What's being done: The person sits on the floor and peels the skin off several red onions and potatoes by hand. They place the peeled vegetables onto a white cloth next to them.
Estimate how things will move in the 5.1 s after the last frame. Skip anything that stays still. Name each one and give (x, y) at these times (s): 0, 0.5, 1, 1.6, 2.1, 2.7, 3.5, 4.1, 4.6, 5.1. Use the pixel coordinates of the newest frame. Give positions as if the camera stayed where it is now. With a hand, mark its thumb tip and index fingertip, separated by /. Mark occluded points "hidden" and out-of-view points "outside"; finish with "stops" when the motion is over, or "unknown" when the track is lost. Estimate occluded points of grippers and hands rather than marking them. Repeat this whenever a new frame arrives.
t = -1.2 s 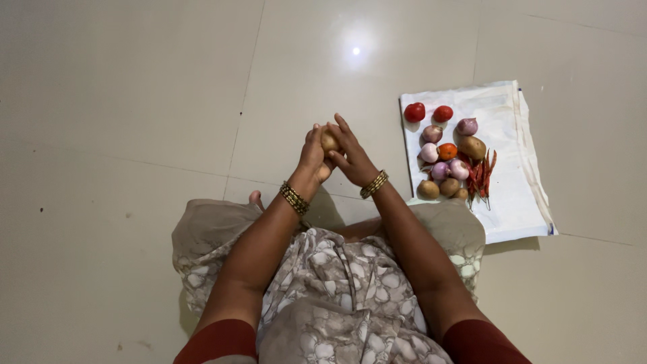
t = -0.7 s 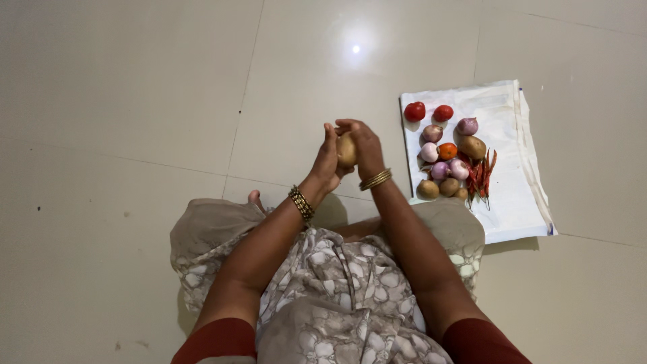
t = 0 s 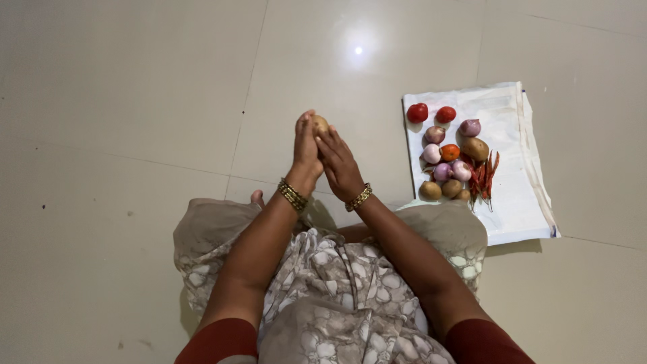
light brown potato: (318, 126) (358, 154) (324, 133) (335, 137) (342, 134) (348, 142) (349, 147) (350, 151) (342, 140) (344, 143)
left hand: (303, 115)/(316, 113) (361, 144)/(357, 133) (316, 123)/(321, 118) (335, 131)/(334, 124) (337, 128)/(340, 123) (352, 137)/(354, 127) (326, 127)/(333, 122) (352, 140)/(351, 133) (343, 131)/(342, 128) (331, 126)/(331, 125)
right hand: (322, 156)/(316, 138) (369, 122)/(357, 116) (328, 152)/(335, 125) (338, 144)/(341, 124) (345, 137)/(350, 117) (360, 129)/(353, 116) (336, 147)/(333, 125) (360, 126)/(358, 115) (352, 131)/(355, 114) (335, 144)/(337, 122)

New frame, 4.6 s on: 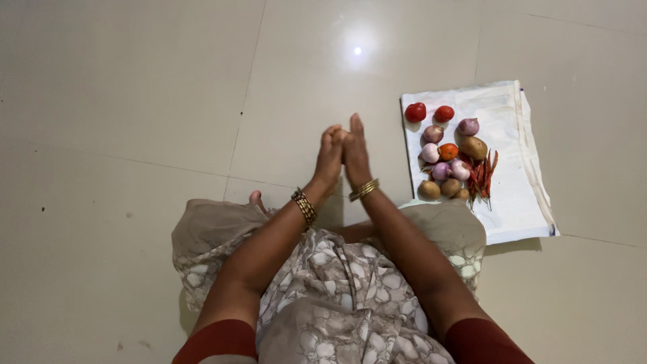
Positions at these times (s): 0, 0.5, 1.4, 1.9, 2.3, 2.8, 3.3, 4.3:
light brown potato: (341, 139) (342, 141) (346, 147) (334, 147) (343, 155) hidden hidden (339, 143)
left hand: (341, 130)/(340, 127) (330, 125)/(330, 124) (338, 132)/(344, 135) (324, 131)/(337, 130) (346, 142)/(338, 141) (336, 138)/(325, 139) (319, 133)/(328, 131) (344, 134)/(340, 130)
right hand: (350, 129)/(354, 113) (333, 143)/(335, 121) (358, 127)/(343, 127) (338, 136)/(336, 125) (355, 134)/(344, 136) (341, 133)/(336, 136) (327, 131)/(327, 129) (350, 128)/(349, 114)

